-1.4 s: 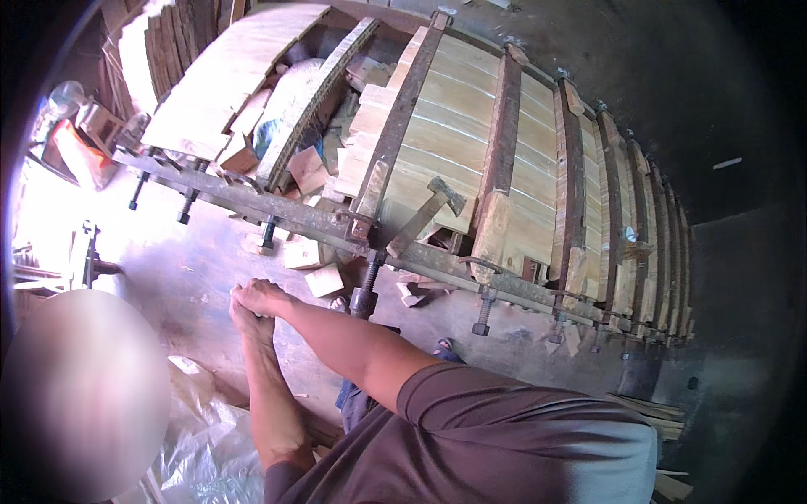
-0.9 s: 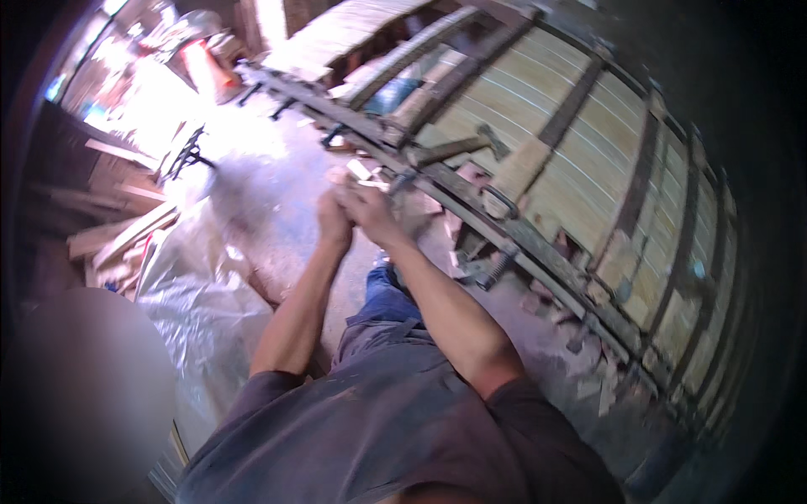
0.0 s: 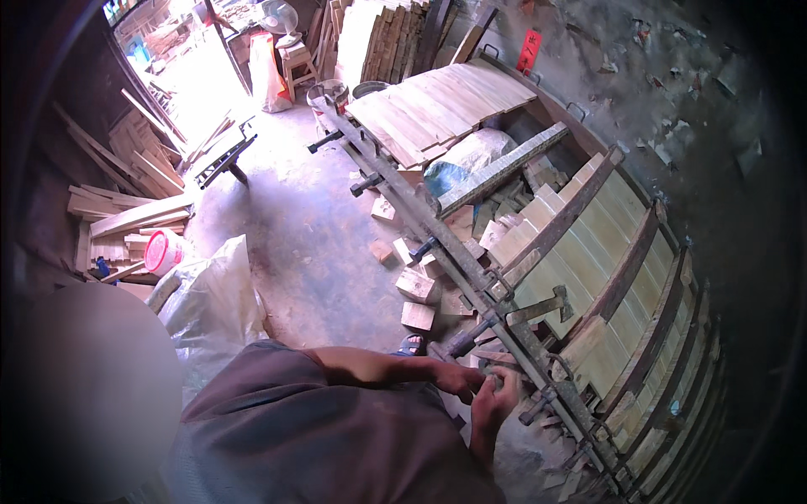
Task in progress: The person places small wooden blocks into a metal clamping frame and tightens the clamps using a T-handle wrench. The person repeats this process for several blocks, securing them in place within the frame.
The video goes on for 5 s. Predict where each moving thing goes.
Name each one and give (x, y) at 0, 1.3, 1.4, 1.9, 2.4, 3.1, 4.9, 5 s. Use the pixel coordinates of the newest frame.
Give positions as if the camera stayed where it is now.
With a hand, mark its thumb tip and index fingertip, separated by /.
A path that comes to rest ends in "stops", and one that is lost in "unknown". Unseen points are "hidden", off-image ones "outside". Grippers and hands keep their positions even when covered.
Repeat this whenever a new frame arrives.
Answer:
metal T-handle socket wrench: (462, 350) (468, 352) (469, 351) (435, 367) (418, 367) (433, 390) (414, 361) (413, 360)
threaded steel clamp bolt: (483, 326) (503, 319) (503, 322) (465, 330) (446, 328) (474, 334) stops
left hand: (469, 404)/(491, 397) (448, 415)/(450, 412) (454, 422)/(455, 420) (462, 429)/(465, 429) (466, 418)/(466, 417) (444, 405)/(448, 402) (364, 298)/(370, 303) (366, 295)/(373, 302)
right hand: (492, 378)/(496, 372) (504, 401)/(509, 396) (506, 415)/(510, 410) (492, 434)/(492, 433) (473, 412)/(470, 410) (485, 419)/(485, 406) (447, 373)/(449, 376) (447, 372)/(448, 375)

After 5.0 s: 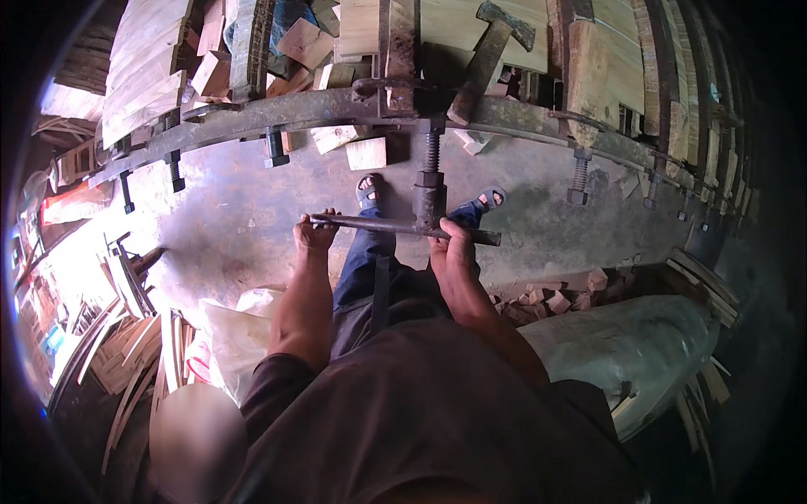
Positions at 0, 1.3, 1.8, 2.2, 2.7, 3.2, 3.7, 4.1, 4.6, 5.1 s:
metal T-handle socket wrench: (403, 227) (394, 204) (413, 223) (419, 228) (433, 215) (450, 267) (410, 244) (391, 237) (388, 223) (396, 213)
threaded steel clamp bolt: (431, 151) (417, 138) (429, 151) (435, 154) (426, 143) (431, 150) (431, 150) (431, 150) (431, 150) (438, 154)
left hand: (303, 217)/(315, 212) (245, 208)/(258, 219) (260, 252)/(279, 250) (274, 246)/(291, 242) (268, 259)/(287, 239) (414, 284)/(408, 254) (354, 251)/(356, 272) (276, 236)/(286, 250) (262, 214)/(270, 231) (253, 211)/(265, 226)
right hand: (445, 219)/(449, 214) (317, 232)/(307, 209) (332, 262)/(321, 243) (271, 258)/(300, 261) (281, 284)/(288, 274) (438, 203)/(422, 209) (445, 228)/(418, 234) (448, 214)/(439, 206) (438, 210)/(429, 206) (310, 236)/(305, 221)

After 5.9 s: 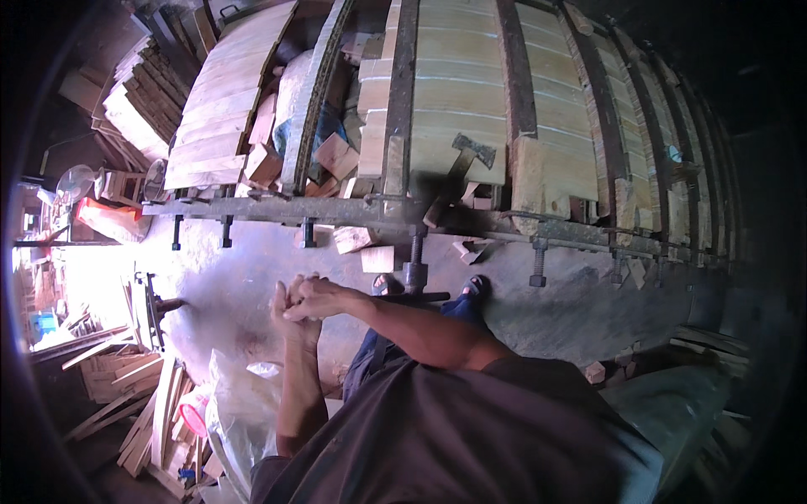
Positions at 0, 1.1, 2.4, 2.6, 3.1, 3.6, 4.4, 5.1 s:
metal T-handle socket wrench: (393, 296) (395, 299) (567, 317) (566, 312) (573, 315) (583, 317) (599, 303) (592, 296)
threaded steel clamp bolt: (417, 248) (541, 262) stops
threaded steel clamp bolt: (538, 265) (538, 265) (538, 265) (538, 265) (538, 265) (604, 272) (613, 267) (603, 265)
left hand: (280, 284)/(306, 277) (340, 289)/(348, 307) (523, 323)/(520, 313) (524, 315)/(521, 308) (532, 312)/(524, 304) (535, 319)/(529, 314) (531, 301)/(533, 312) (525, 300)/(533, 309)
right hand: (294, 316)/(303, 310) (420, 290)/(418, 299) (597, 305)/(593, 303) (598, 302)/(593, 300) (607, 308)/(604, 305) (614, 304)/(614, 305) (581, 301)/(578, 296) (554, 324)/(542, 318)

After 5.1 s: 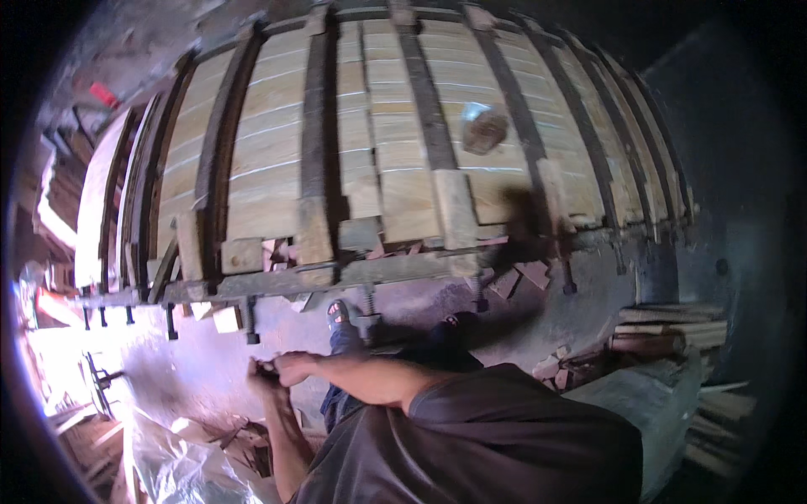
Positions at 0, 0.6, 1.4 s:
metal T-handle socket wrench: (366, 343) (383, 350) (354, 366)
threaded steel clamp bolt: (369, 302) (395, 305) (369, 303)
left hand: (251, 358)/(257, 367) (333, 375)/(342, 389) (269, 356)/(271, 366)
right hand: (290, 382)/(287, 375) (341, 385)/(327, 380) (395, 341)/(393, 334)

